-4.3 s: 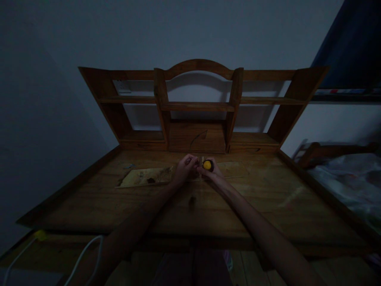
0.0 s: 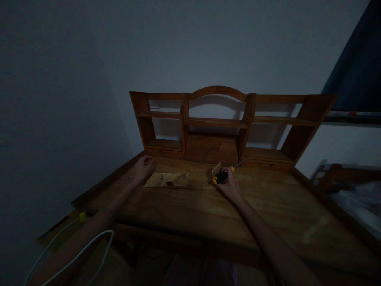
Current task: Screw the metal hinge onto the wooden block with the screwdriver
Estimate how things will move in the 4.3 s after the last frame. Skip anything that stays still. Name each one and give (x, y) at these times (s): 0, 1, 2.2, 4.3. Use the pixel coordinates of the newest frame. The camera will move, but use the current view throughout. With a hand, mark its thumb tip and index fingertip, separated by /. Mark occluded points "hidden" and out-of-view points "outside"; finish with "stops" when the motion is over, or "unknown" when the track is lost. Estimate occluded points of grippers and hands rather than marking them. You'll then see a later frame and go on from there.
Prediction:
left hand: (157, 159)/(155, 161) (213, 168)/(211, 170) stops

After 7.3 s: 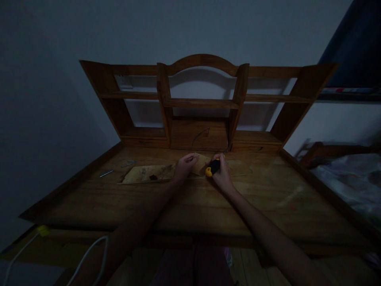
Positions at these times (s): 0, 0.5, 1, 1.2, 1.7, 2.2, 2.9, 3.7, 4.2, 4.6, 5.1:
black and yellow screwdriver: (214, 167) (214, 167) (214, 167) (214, 167) (214, 167) (214, 167) (213, 167) (213, 167) (220, 163) (226, 160) (223, 162)
small wooden block: (202, 164) (202, 164) (202, 164) (203, 164) (202, 164) (202, 163) (202, 163) (202, 163) (205, 161) (206, 160) (206, 157)
left hand: (199, 157)/(199, 156) (199, 157)/(200, 157) (198, 157)/(199, 157) (201, 157)/(201, 157) (199, 156)/(200, 158) (198, 156)/(200, 159) (199, 156)/(200, 159) (198, 154)/(200, 159) (206, 161)/(204, 158) (202, 161)/(205, 155) (197, 163)/(205, 149)

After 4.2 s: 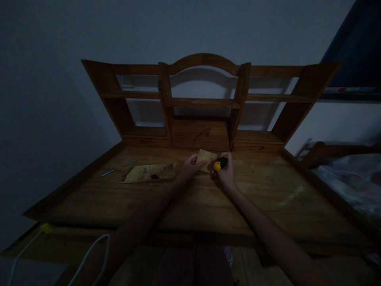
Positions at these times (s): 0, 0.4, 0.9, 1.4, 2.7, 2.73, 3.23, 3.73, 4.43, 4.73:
left hand: (208, 161)/(205, 158) (203, 160)/(206, 154) (198, 162)/(207, 149) (203, 157)/(203, 156) (206, 160)/(204, 160) stops

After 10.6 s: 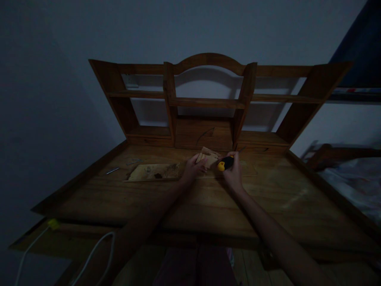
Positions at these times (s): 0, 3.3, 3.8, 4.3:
black and yellow screwdriver: (227, 163) hidden (226, 164) (201, 174)
small wooden block: (208, 157) (208, 158) (183, 155) hidden
left hand: (208, 158)/(208, 158) (208, 159)/(208, 159) (177, 153)/(176, 149) unknown

